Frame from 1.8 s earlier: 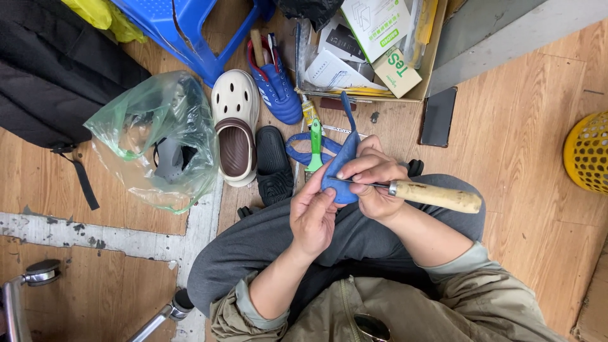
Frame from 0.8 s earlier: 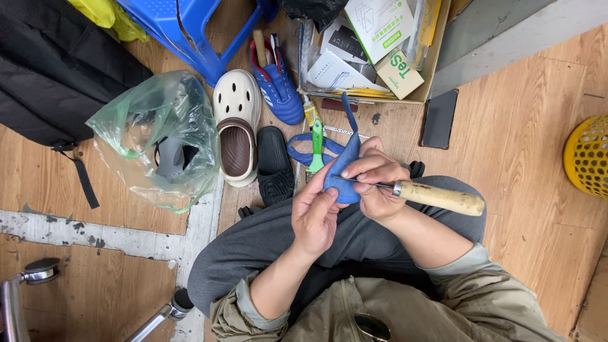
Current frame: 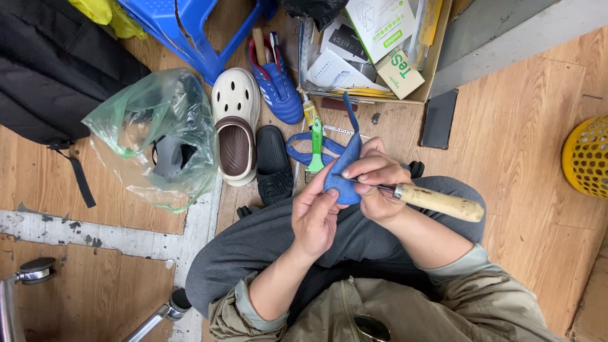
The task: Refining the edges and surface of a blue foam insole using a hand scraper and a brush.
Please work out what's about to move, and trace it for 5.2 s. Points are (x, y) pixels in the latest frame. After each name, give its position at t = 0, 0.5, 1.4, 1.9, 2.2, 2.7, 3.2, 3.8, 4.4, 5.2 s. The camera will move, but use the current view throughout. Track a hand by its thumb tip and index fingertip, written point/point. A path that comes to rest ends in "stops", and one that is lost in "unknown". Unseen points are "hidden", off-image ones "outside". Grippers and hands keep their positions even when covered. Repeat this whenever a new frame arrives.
wooden-handled scraper: (414, 195) (414, 195) (411, 196) (414, 195) (413, 195) (411, 192) (409, 192) (412, 193) (421, 199) (428, 184)
left hand: (333, 193)/(332, 161) (334, 193)/(334, 161) (334, 194)/(334, 161) (335, 194)/(333, 161) (336, 192)/(334, 158) (336, 194)/(335, 159) (334, 192)/(333, 160) (333, 191)/(332, 161) (332, 193)/(331, 162) (326, 184)/(323, 153)

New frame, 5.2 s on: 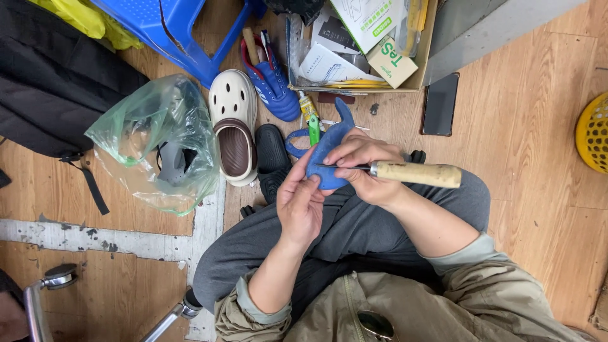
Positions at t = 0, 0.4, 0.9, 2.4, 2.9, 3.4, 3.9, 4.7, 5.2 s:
blue foam insole piece: (326, 158) (328, 159) (325, 159) (259, 152) (264, 154) (268, 158) (267, 157) (250, 148) (255, 154)
wooden-handled scraper: hidden hidden (351, 141) (326, 134) (331, 114) (315, 127) stops
green-handled brush: (314, 135) (314, 135) (314, 135) (314, 135) (314, 135) (288, 180) (263, 191) (176, 231) (235, 228)
left hand: (315, 178)/(312, 146) (314, 181)/(311, 148) (312, 180)/(310, 147) (227, 178)/(223, 146) (232, 178)/(230, 147) (240, 184)/(240, 151) (241, 187)/(239, 148) (227, 181)/(222, 146) (238, 182)/(238, 143)
right hand: (332, 170)/(340, 168) (339, 170)/(341, 166) (335, 167)/(336, 166) (357, 122)/(359, 128) (367, 111)/(368, 116) (306, 136)/(312, 130) (277, 167)/(279, 160) (279, 195)/(267, 190) (344, 219)/(340, 213)

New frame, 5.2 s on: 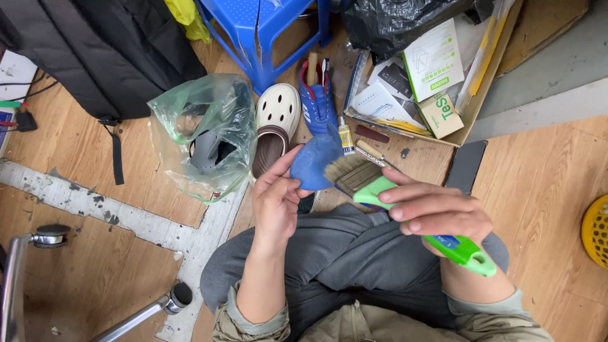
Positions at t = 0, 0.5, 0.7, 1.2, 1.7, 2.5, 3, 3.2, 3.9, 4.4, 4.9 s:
blue foam insole piece: (315, 162) (331, 172) (323, 178) (328, 166) (338, 163) (338, 171) (324, 158) (327, 165) (333, 177) (294, 148) (324, 158)
green-handled brush: (404, 207) (442, 152) (434, 164) (416, 210) (421, 203) (470, 162) (427, 188) (437, 183) (436, 167) (373, 164) (359, 153)
left hand: (294, 184)/(301, 149) (305, 194)/(310, 157) (308, 193)/(310, 155) (312, 192)/(314, 155) (318, 195)/(321, 156) (314, 197)/(317, 158) (309, 189)/(306, 150) (311, 190)/(310, 151) (316, 195)/(319, 155) (278, 181)/(263, 143) (298, 187)/(294, 150)
right hand: (414, 236)/(410, 230) (406, 186)/(418, 189) (393, 199)/(403, 201) (408, 242)/(403, 243) (397, 234)/(389, 240) (421, 190)/(437, 192) (391, 213)/(398, 219) (377, 204)/(371, 196) (376, 193)/(363, 186) (337, 188)/(341, 173) (375, 153)/(382, 146)

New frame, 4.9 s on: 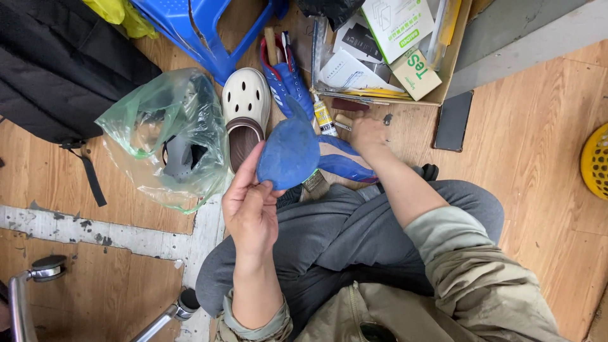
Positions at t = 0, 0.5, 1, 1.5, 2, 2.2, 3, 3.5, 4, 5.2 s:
blue foam insole piece: (289, 151) (293, 154) (286, 150) (341, 169) (351, 175) (354, 184) (353, 189) stops
wooden-handled scraper: (350, 123) (348, 127) (383, 198) hidden (493, 148) (467, 166) (452, 165) (445, 177) (445, 181) (433, 189)
left hand: (267, 186)/(255, 147) (270, 186)/(262, 148) (265, 183)/(254, 144) (310, 176)/(315, 135) (332, 184)/(330, 158) (331, 185)/(335, 158) (335, 184)/(343, 162) stops
right hand: (356, 128)/(363, 119) (369, 129)/(374, 126) (387, 179)/(387, 187) (384, 154)/(389, 149) (391, 163)/(393, 160) (381, 172)/(389, 171) (373, 170)/(381, 173) (366, 180)/(377, 183) (369, 175)/(379, 178) (362, 181)/(370, 184)

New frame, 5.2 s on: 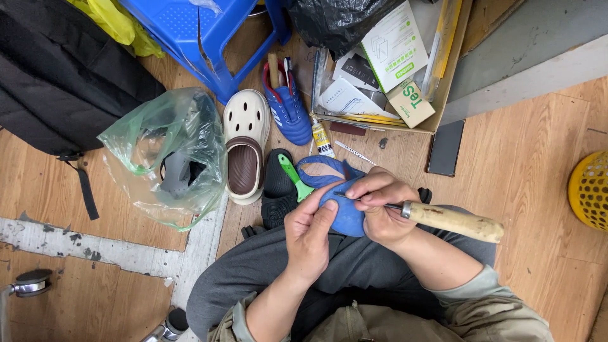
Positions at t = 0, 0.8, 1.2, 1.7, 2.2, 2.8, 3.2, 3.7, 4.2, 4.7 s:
wooden-handled scraper: (423, 214) (428, 215) (423, 219) (426, 216) (423, 215) (422, 219) (411, 225) (415, 223) stops
right hand: (357, 200)/(365, 203) (366, 191)/(374, 197) (359, 196)/(369, 201) (365, 191)/(373, 197) (359, 193)/(367, 199) (357, 198)/(364, 203) (349, 205)/(354, 208) (352, 200)/(360, 205) (352, 195)/(359, 201) (354, 193)/(360, 199)

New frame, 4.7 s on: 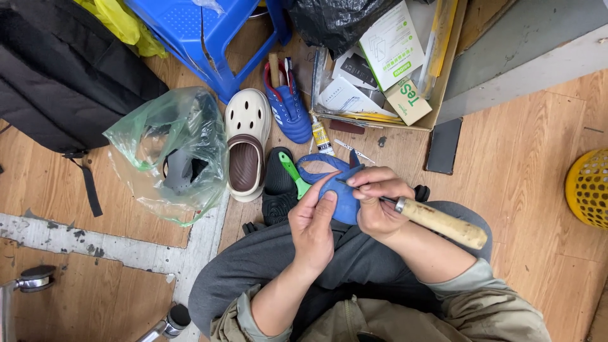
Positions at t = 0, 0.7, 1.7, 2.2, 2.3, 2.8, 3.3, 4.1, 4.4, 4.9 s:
blue foam insole piece: (341, 199) (337, 192) (338, 191) (340, 185) (338, 182) (331, 182) (323, 180) (326, 181) stops
wooden-handled scraper: (416, 212) (410, 201) (412, 210) (429, 192) (429, 193) (411, 181) (397, 202) (401, 202) (403, 202) (410, 186)
left hand: (333, 193)/(337, 172) (341, 195)/(346, 191) (339, 196)/(344, 190) (332, 193)/(332, 177) (326, 190)/(323, 173) (323, 189)/(319, 173) (319, 190)/(312, 174) stops
right hand: (354, 187)/(359, 193) (349, 184)/(354, 189) (352, 182)/(359, 189) (379, 162)/(386, 168) (374, 163)/(381, 169) (353, 166)/(355, 168) (341, 182)/(346, 188) (347, 178)/(349, 182) (348, 180)/(354, 184) (354, 164)/(358, 166)

